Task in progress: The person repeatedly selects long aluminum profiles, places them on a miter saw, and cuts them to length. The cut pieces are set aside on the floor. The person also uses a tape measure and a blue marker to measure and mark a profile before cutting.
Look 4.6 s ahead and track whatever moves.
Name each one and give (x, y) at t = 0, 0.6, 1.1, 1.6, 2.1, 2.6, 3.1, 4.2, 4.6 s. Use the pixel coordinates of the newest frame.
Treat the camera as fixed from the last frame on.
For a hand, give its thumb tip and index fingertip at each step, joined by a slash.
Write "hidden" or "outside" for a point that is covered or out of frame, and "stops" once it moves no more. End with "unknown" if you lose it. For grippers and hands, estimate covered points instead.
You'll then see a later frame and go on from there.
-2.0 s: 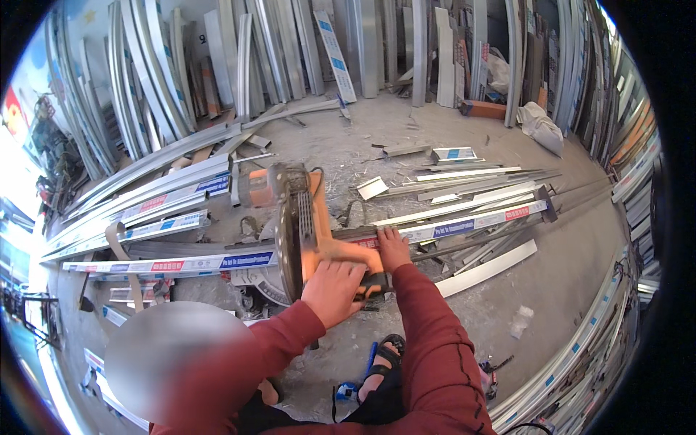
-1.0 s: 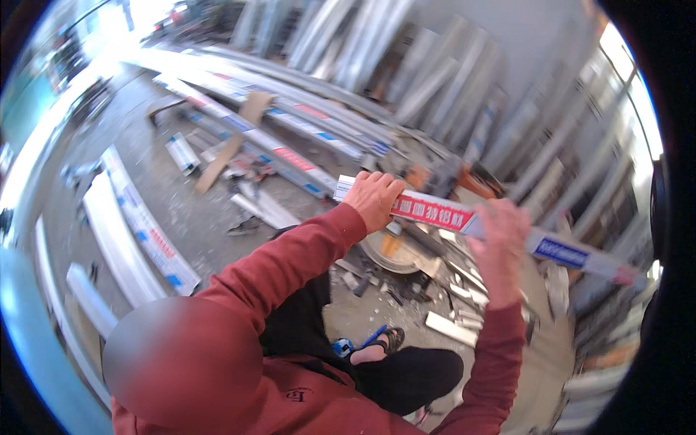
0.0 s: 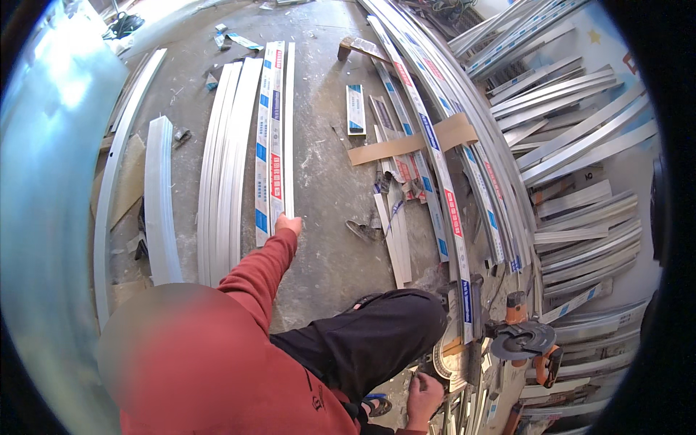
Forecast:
short aluminum profile with red and navy labels: (289, 136) (300, 151) (322, 152) stops
aluminum profile with red and navy labels: (437, 152) (437, 152) (437, 152) (446, 189) (425, 183) (365, 148) (353, 123) stops
long aluminum profile with light blue labels: (470, 163) (470, 163) (470, 163) (470, 163) (470, 163) (470, 163) (470, 163) (411, 149) (393, 139)
left hand: (296, 219)/(290, 214) (281, 216)/(274, 212) (432, 236)/(429, 238) (437, 245)/(436, 242) (409, 252)/(406, 249) (378, 238)/(368, 234) (436, 215)/(426, 207) (438, 233)/(440, 235) (416, 234)/(413, 236)
right hand: (416, 381)/(421, 376) (381, 380)/(385, 378) (364, 380)/(368, 377) (386, 369)/(385, 364) (437, 379)/(428, 367) (412, 314)/(401, 304) (388, 329)/(380, 325) (447, 286)/(443, 279) (466, 286)/(457, 283)

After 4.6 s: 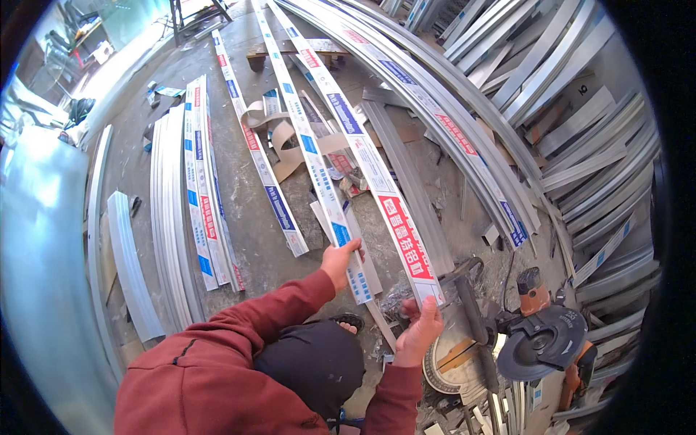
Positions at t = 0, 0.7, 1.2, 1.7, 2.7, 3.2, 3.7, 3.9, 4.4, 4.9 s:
orange and grey miter saw: (537, 343) (537, 343) (537, 343) (537, 343) (537, 343) (537, 343) (521, 352) (511, 361) stops
long aluminum profile with red and navy labels: (359, 141) (385, 255) (401, 285) (435, 335) (454, 331) (445, 305) (443, 285) (442, 284) (444, 287) (444, 279)
left hand: (359, 241)/(357, 243) (373, 262)/(400, 247) (395, 306)/(414, 292) (369, 210)/(390, 200) (411, 259)/(431, 249) (429, 283)/(443, 267) (438, 289)/(447, 268) (437, 290)/(447, 268) (431, 281)/(444, 261) (431, 275)/(444, 256)
right hand: (432, 299)/(422, 293) outside outside (470, 430)/(469, 427) (480, 408)/(480, 407) (577, 400)/(585, 399) (559, 379)/(549, 390) (522, 396)/(515, 409) (504, 400)/(504, 405) (490, 403)/(488, 413)

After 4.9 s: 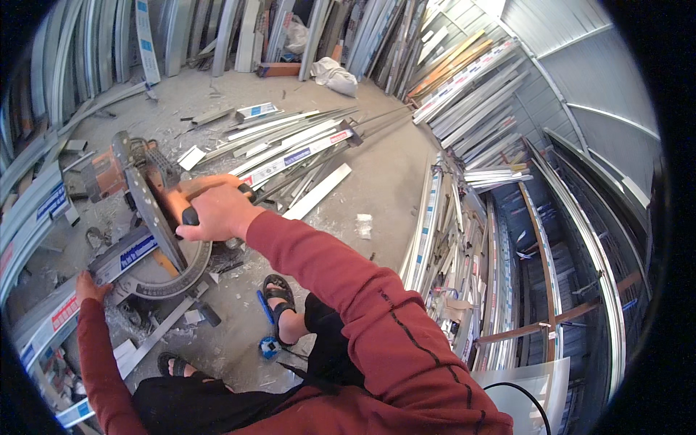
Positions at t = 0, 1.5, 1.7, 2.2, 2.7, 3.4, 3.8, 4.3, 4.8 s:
orange and grey miter saw: (154, 201) (157, 207) (158, 209) (161, 214) (149, 180) (137, 170) stops
long aluminum profile with red and navy labels: (114, 266) (110, 269) (110, 271) (103, 276) (71, 312) (51, 318) stops
short aluminum profile with red and navy labels: hidden hidden hidden hidden (243, 178) (248, 197) (252, 224) hidden hidden
left hand: (109, 287)/(92, 274) (106, 288)/(88, 273) (106, 288)/(88, 273) (106, 289)/(90, 275) (98, 300)/(83, 285) (65, 312)/(54, 301) (179, 314)/(157, 269) outside outside
right hand: (186, 233)/(211, 219) (197, 255)/(216, 237) (198, 259)/(216, 240) (202, 268)/(217, 247) (246, 138)/(243, 138) (249, 195)/(251, 197) (250, 207)/(249, 208) (187, 384)/(150, 366) (204, 346)/(199, 346)

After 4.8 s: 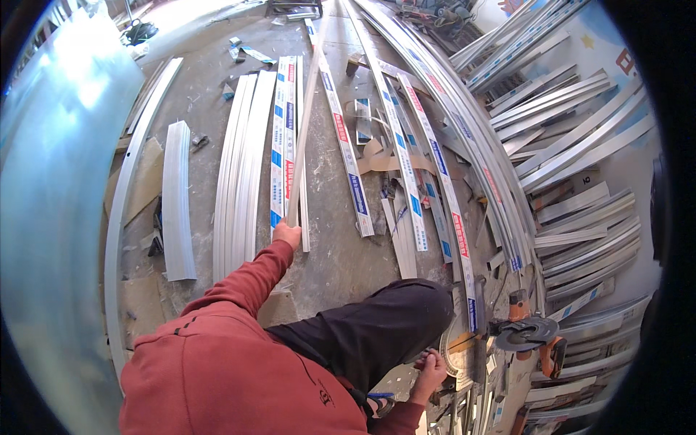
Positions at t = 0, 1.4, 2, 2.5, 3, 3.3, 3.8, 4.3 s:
long aluminum profile with red and navy labels: (449, 190) (449, 190) (449, 190) (449, 190) (446, 220) (447, 214) (478, 222) (555, 395)
short aluminum profile with red and navy labels: (303, 130) (285, 151) (295, 158) stops
long aluminum profile with light blue labels: (395, 125) (395, 125) (395, 125) (424, 145) (431, 150) stops
left hand: (297, 226)/(293, 217) (288, 220)/(275, 210) (401, 228)/(394, 232) (425, 229)/(424, 230) (454, 266)/(449, 266) (457, 267)/(454, 265) (486, 270)/(484, 270) outside
right hand: (432, 355)/(430, 350) (404, 352)/(401, 356) (391, 363)/(386, 361) (376, 365)/(373, 361) (380, 365)/(376, 362) (427, 359)/(430, 355) (488, 327)/(511, 314) outside

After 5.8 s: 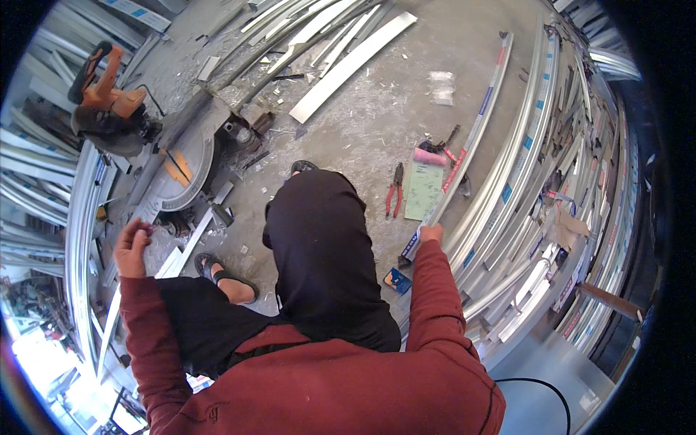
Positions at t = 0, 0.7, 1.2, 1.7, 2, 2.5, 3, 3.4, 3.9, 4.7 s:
long aluminum profile with red and navy labels: (462, 158) (478, 69) stops
long aluminum profile with light blue labels: (109, 326) (109, 326) (112, 312) (132, 347) (132, 354) (126, 339) (121, 334) (123, 329) (120, 336) (120, 336)
plain silver grooved aluminum profile: hidden hidden hidden hidden hidden hidden hidden (66, 278) (66, 278) (70, 263)
left hand: (138, 234)/(137, 222) (151, 291)/(152, 288) (140, 259)/(148, 257) (169, 311)/(176, 307) (174, 307)/(177, 304) (155, 285)/(161, 282) (142, 284)/(148, 284) (146, 291)/(151, 289) (118, 279)/(122, 282) (101, 191)/(105, 190)
right hand: (422, 224)/(429, 223) (449, 99)/(455, 94) (232, 76)/(241, 57) (193, 109)/(212, 90) (189, 111)/(206, 95) (210, 102)/(226, 90) (204, 116)/(221, 99) (242, 97)/(247, 95) (231, 112)/(236, 110) (242, 111)/(250, 111)

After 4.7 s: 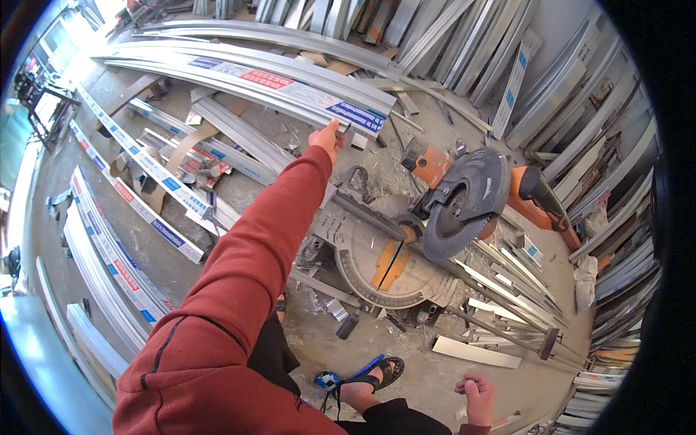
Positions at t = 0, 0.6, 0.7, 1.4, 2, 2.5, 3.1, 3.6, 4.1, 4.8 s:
orange and grey miter saw: (462, 204) (462, 204) (462, 204) (462, 204) (462, 204) (462, 204) (462, 204) (462, 204) (466, 216) (445, 219)
plain silver grooved aluminum profile: (234, 89) (187, 280) (197, 281) (372, 265) (420, 255) (457, 276) (464, 277) (445, 266) (445, 271) (416, 255)
left hand: (335, 118)/(337, 125) (407, 325)/(410, 328) (413, 332)/(416, 333) (368, 275)/(369, 278) (266, 185)/(285, 162) (288, 198)/(302, 178) (289, 196)/(301, 177) (310, 155)/(323, 138) (557, 245)/(545, 218) (482, 322)/(476, 296)
right hand: (469, 381)/(466, 378) (385, 338)/(406, 308) (381, 338)/(402, 309) (442, 322)/(453, 316) (480, 316)/(491, 308) (451, 292)/(462, 283) (468, 300)/(478, 294) (446, 286)/(462, 278) (448, 289)/(465, 281) (449, 289)/(458, 278)

